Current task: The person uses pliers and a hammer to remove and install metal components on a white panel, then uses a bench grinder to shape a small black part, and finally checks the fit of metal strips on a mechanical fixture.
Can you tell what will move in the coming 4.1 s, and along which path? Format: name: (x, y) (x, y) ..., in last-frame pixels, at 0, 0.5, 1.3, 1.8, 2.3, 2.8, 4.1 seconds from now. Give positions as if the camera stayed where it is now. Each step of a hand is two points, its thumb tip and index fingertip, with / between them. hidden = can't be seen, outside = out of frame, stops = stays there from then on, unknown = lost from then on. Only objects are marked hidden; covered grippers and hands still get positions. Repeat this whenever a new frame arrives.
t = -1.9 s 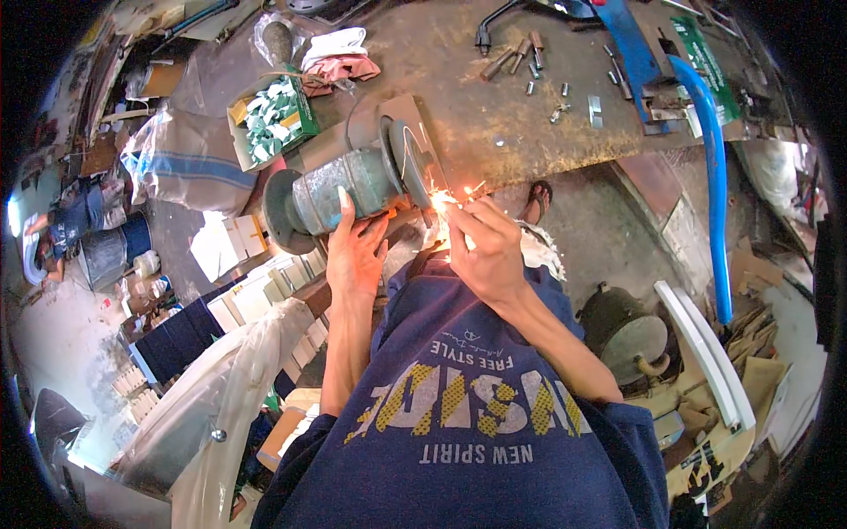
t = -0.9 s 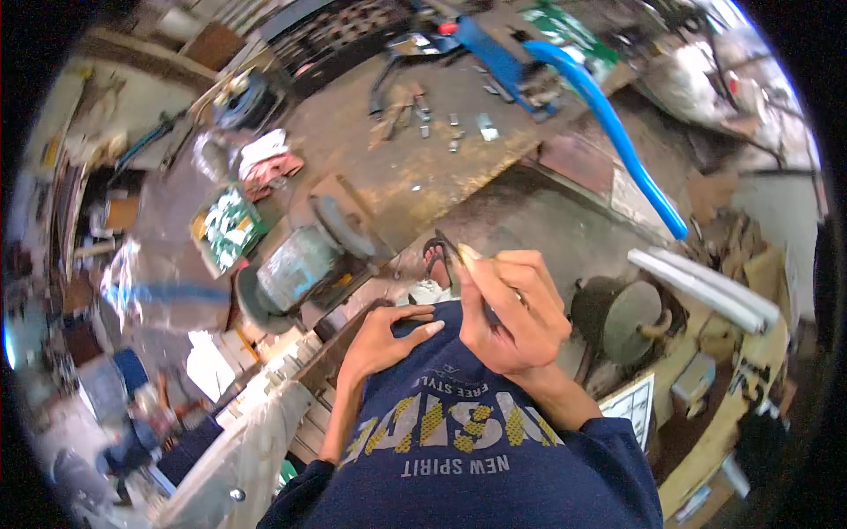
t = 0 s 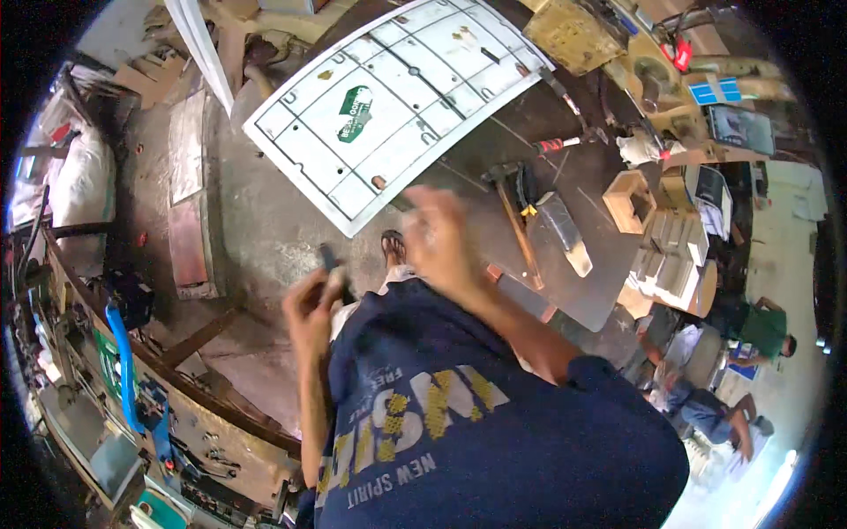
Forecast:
small dark metal strip: (331, 264) (430, 235) (418, 242) (295, 215) (281, 184) (275, 136) hidden
wooden-handled hammer: (515, 222) (505, 215) (458, 249) (502, 229) (520, 226) stops
left hand: (339, 283)/(336, 275) (432, 234)/(426, 243) (422, 237)/(419, 241) (295, 212)/(294, 211) (280, 181)/(279, 198) (272, 135)/(267, 156) (250, 252)/(246, 250)
right hand: (414, 224)/(417, 197) (501, 228)/(508, 221) (452, 261)/(449, 247) (485, 227)/(502, 220) (738, 173)/(752, 184) (751, 146)/(769, 161) (742, 137)/(759, 138)

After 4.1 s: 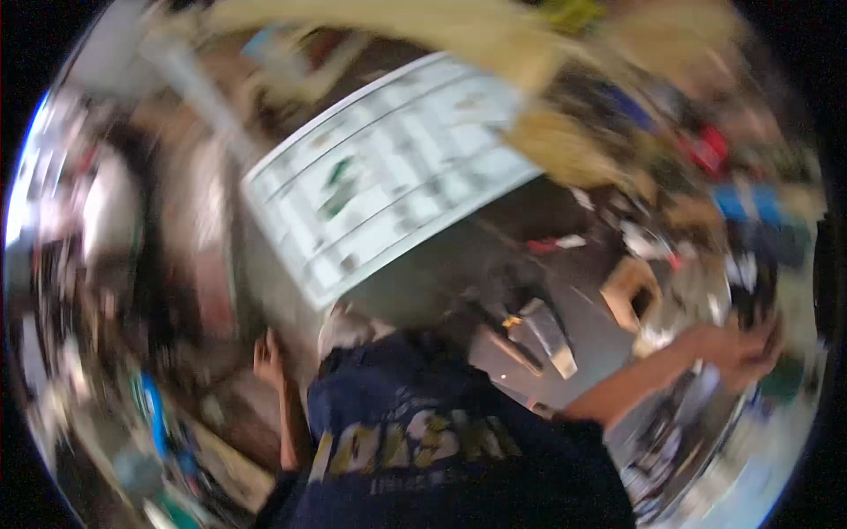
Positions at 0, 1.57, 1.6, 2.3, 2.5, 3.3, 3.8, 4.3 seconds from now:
small dark metal strip: hidden (263, 298) (265, 295) (281, 264) (275, 258) stops
white panel with metal grid: (390, 169) (376, 176) (383, 174) (368, 174) stops
small metal block: (480, 163) (480, 163) (480, 163) (423, 168) (397, 189) (367, 219) (364, 228) (318, 232)
left hand: (266, 336)/(263, 331) (257, 296)/(265, 295) (256, 295)/(269, 296) (290, 278)/(276, 266) stops
right hand: (765, 266)/(787, 265) (524, 174)/(535, 182) (529, 179)/(538, 189) (442, 167)/(451, 156) (413, 194)/(417, 178) (389, 224)/(382, 206) (385, 233)/(375, 217) (342, 232)/(333, 219)

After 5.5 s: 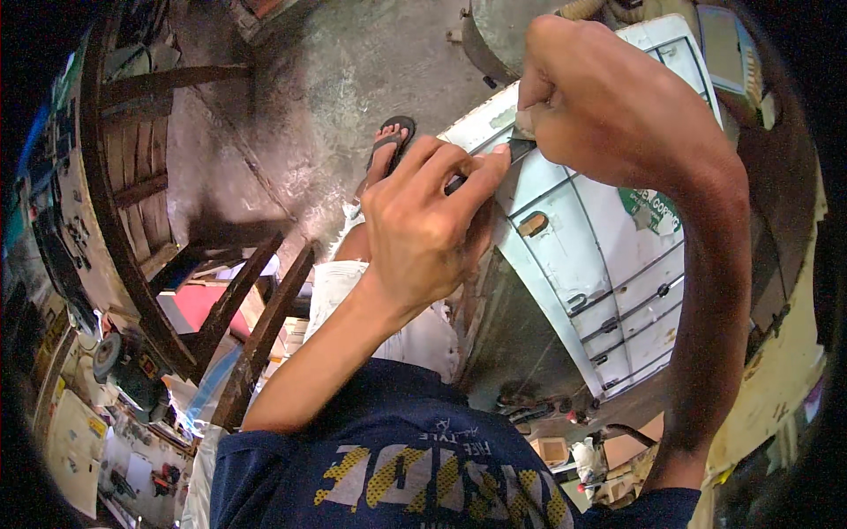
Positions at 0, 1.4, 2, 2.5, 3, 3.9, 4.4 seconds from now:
small dark metal strip: (503, 156) (446, 112) (481, 261) (500, 341) (500, 428) hidden hidden
small metal block: (523, 131) hidden (616, 198) (616, 198) (616, 198) hidden hidden
left hand: (483, 207)/(504, 162) (444, 144)/(436, 97) (488, 278)/(458, 247) (522, 341)/(494, 336) (510, 433)/(481, 427) unknown
right hand: (557, 101)/(549, 89) (592, 180)/(594, 165) (575, 498)/(561, 496) outside (575, 482)/(593, 471) unknown

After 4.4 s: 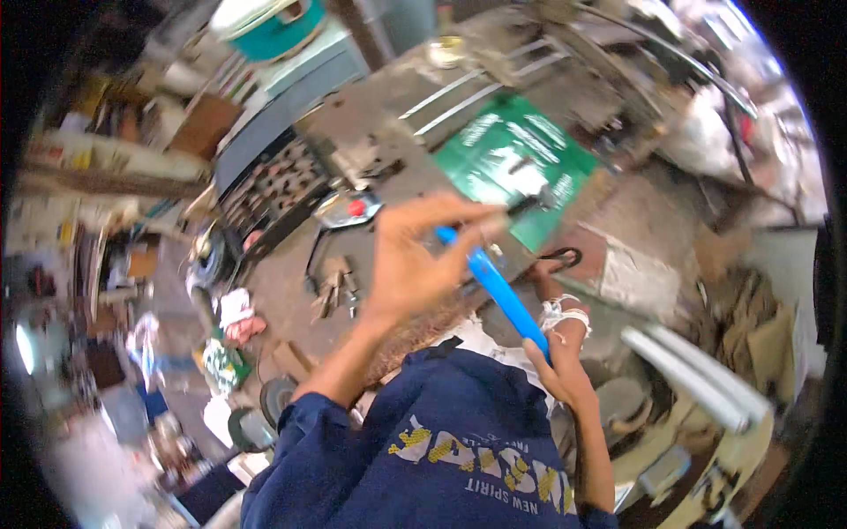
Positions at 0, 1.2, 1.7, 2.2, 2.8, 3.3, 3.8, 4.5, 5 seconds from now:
small dark metal strip: (513, 212) (369, 152) (370, 151) (372, 155) (372, 150) (361, 142) (604, 296) outside outside
left hand: (490, 235)/(492, 209) (358, 165)/(363, 152) (356, 166)/(364, 152) (363, 169)/(369, 159) (368, 160)/(367, 153) (345, 146)/(366, 129) (598, 318)/(595, 286) outside outside
right hand: (526, 348)/(539, 340) (534, 368)/(552, 360) (532, 371)/(551, 362) (538, 369)/(553, 360) (537, 371)/(556, 363) (519, 344)/(529, 353) (595, 352)/(596, 342) outside outside

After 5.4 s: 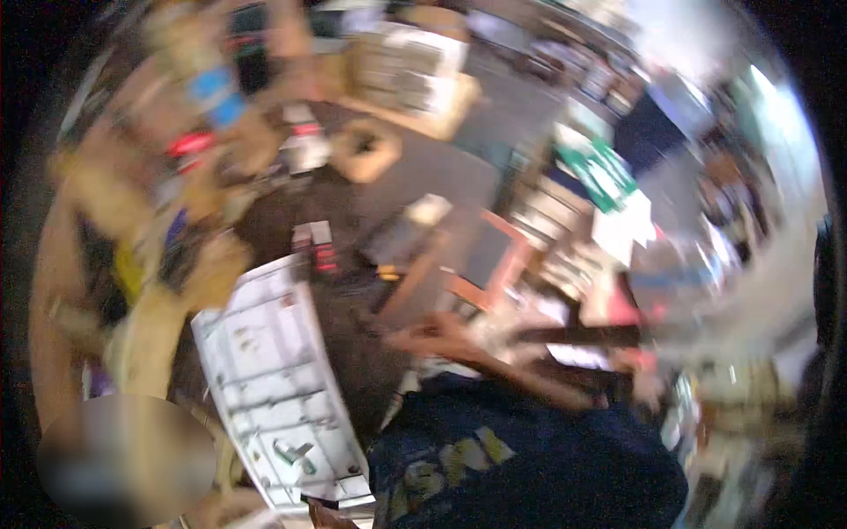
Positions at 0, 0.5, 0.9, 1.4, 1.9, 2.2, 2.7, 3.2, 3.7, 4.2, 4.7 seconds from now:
small dark metal strip: (322, 503) (324, 504) (331, 499) (350, 498) (360, 499) (360, 499) (364, 501) (366, 497) (366, 496) (368, 502) (353, 502)
left hand: (300, 492)/(306, 493) (311, 502)/(318, 501) (318, 497)/(326, 499) (325, 490)/(332, 490) (327, 488)/(334, 489) (327, 486)/(334, 488) (333, 489)/(341, 491) (336, 491)/(342, 492) (351, 504)/(357, 503) stops
right hand: (403, 341)/(409, 346) (328, 182)/(339, 183) (269, 58)/(293, 54) (273, 112)/(281, 94) (274, 123)/(283, 108) (272, 119)/(281, 102) (270, 122)/(279, 105) (271, 98)/(281, 81) (264, 76)/(274, 54) (250, 73)/(256, 28) (326, 164)/(322, 154)

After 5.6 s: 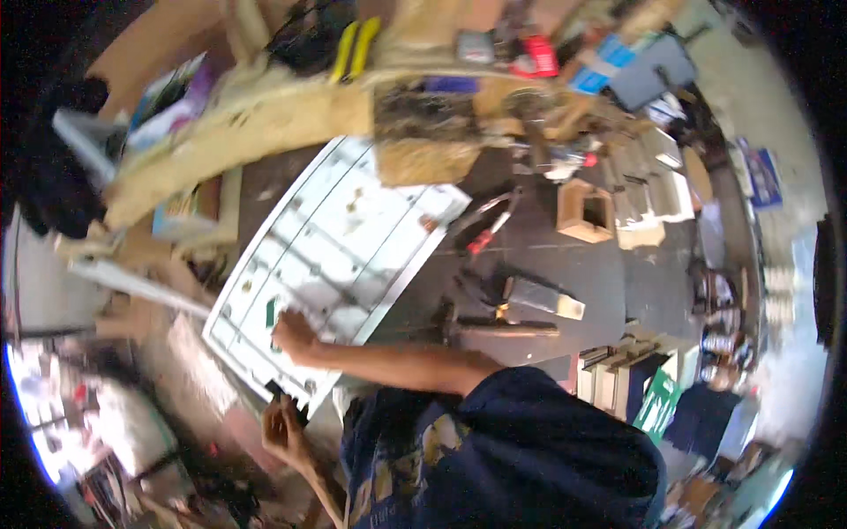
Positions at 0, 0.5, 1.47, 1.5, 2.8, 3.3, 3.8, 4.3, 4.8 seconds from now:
small dark metal strip: (286, 401) (344, 317) (487, 353) (486, 354) (452, 323) (438, 323) (376, 381) (315, 411) (303, 414)
left hand: (283, 401)/(286, 401) (341, 339)/(335, 324) (461, 378)/(462, 356) (461, 379)/(462, 357) (466, 327)/(451, 309) (438, 325)/(432, 312) (378, 392)/(355, 366) (320, 422)/(284, 396) (308, 428)/(302, 427)
right hand: (288, 341)/(290, 335) (390, 288)/(392, 280) (501, 376)/(501, 365) (501, 377)/(501, 365) (481, 393)/(507, 361) (434, 337)/(440, 319) (399, 373)/(395, 334) (325, 432)/(318, 413) (310, 430)/(309, 415)

